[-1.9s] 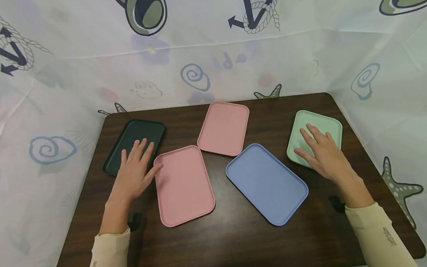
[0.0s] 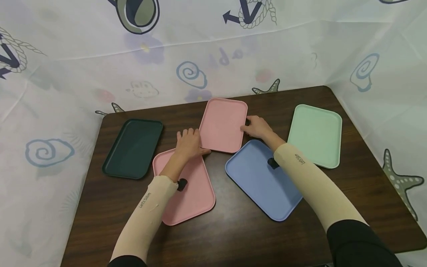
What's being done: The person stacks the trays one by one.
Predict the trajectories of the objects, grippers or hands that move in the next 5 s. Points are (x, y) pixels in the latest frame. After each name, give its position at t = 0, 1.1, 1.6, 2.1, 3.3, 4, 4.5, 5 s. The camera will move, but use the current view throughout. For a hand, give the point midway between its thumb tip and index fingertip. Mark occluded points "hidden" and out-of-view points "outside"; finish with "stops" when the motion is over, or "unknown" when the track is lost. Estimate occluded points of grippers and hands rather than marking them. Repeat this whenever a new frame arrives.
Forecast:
pink tray: (223, 125) (224, 128) (225, 134) (224, 138) (225, 139) (226, 143) stops
left hand: (199, 141) (201, 144) (203, 149) (202, 153) (200, 152) (200, 152) (199, 152) (214, 163)
right hand: (238, 122) (239, 122) (238, 123) (236, 124) (234, 123) (237, 125) (250, 127) (281, 148)

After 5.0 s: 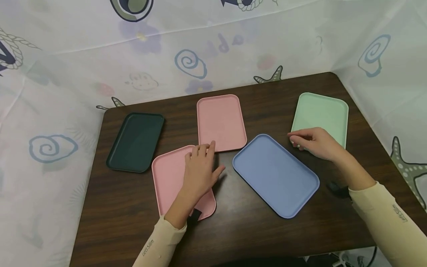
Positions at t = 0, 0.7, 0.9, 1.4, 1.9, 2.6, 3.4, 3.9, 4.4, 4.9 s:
blue tray: (276, 175) (276, 175) (276, 175) (275, 174) (276, 174) (276, 174) (253, 166) (235, 157) (226, 144) (220, 129)
left hand: (214, 154) (234, 171) (234, 170) (234, 170) (235, 169) (235, 168) (210, 148) (196, 135) (189, 124) (188, 113)
right hand: (284, 137) (309, 168) (307, 170) (305, 173) (305, 173) (306, 175) (286, 173) (265, 169) (252, 158) (241, 146)

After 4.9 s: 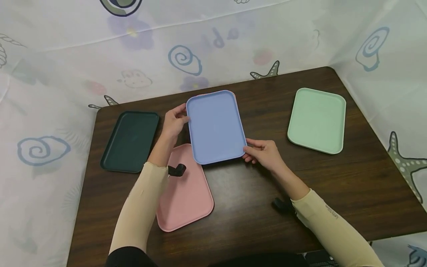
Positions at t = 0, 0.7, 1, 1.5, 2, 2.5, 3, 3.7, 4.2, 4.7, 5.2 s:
blue tray: (216, 127) (216, 118) stops
left hand: (183, 111) (185, 106) (186, 107) (186, 110) (186, 111) (187, 111) (187, 113) (187, 130) (164, 150) (140, 184) (147, 188)
right hand: (238, 144) (236, 134) (235, 133) (235, 134) (236, 134) (236, 134) (236, 134) (239, 133) (237, 145) (216, 177) (204, 191)

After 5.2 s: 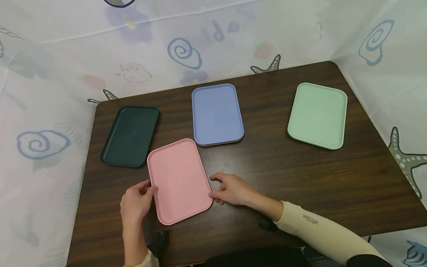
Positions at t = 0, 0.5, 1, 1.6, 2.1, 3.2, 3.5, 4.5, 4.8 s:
pink tray: (179, 181) (180, 181) (181, 183) (178, 184) (178, 179) (209, 133) (214, 124) (217, 111) (217, 112)
left hand: (147, 183) (148, 184) (150, 187) (147, 189) (147, 184) (177, 133) (183, 124) (187, 113) (187, 113)
right hand: (203, 186) (202, 186) (204, 189) (203, 191) (205, 186) (231, 149) (234, 141) (236, 124) (236, 125)

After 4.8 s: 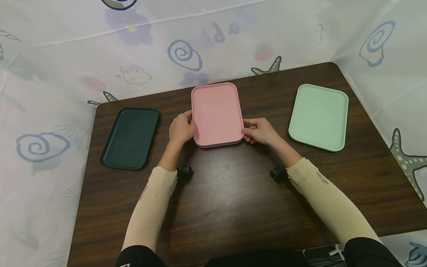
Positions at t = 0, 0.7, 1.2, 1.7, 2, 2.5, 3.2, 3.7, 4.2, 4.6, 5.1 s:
left hand: (188, 115) (187, 116) (187, 119) (205, 121) (255, 133) (272, 134) (285, 133) (287, 131) (286, 132) (282, 134) (277, 134)
right hand: (236, 126) (236, 126) (236, 126) (258, 132) (293, 128) (342, 130) (343, 134) (339, 135) (337, 137) (334, 139) (330, 141)

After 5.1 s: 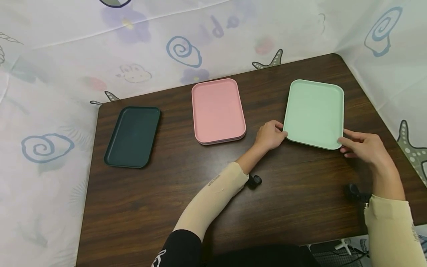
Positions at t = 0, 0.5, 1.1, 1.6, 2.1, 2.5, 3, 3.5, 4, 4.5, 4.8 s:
light green tray: (314, 113) (308, 110) (274, 110) (239, 113) (220, 113) (216, 111) stops
left hand: (279, 130) (273, 131) (243, 136) (210, 143) (192, 141) (189, 137) stops
right hand: (334, 135) (329, 133) (296, 129) (261, 128) (242, 125) (236, 121) stops

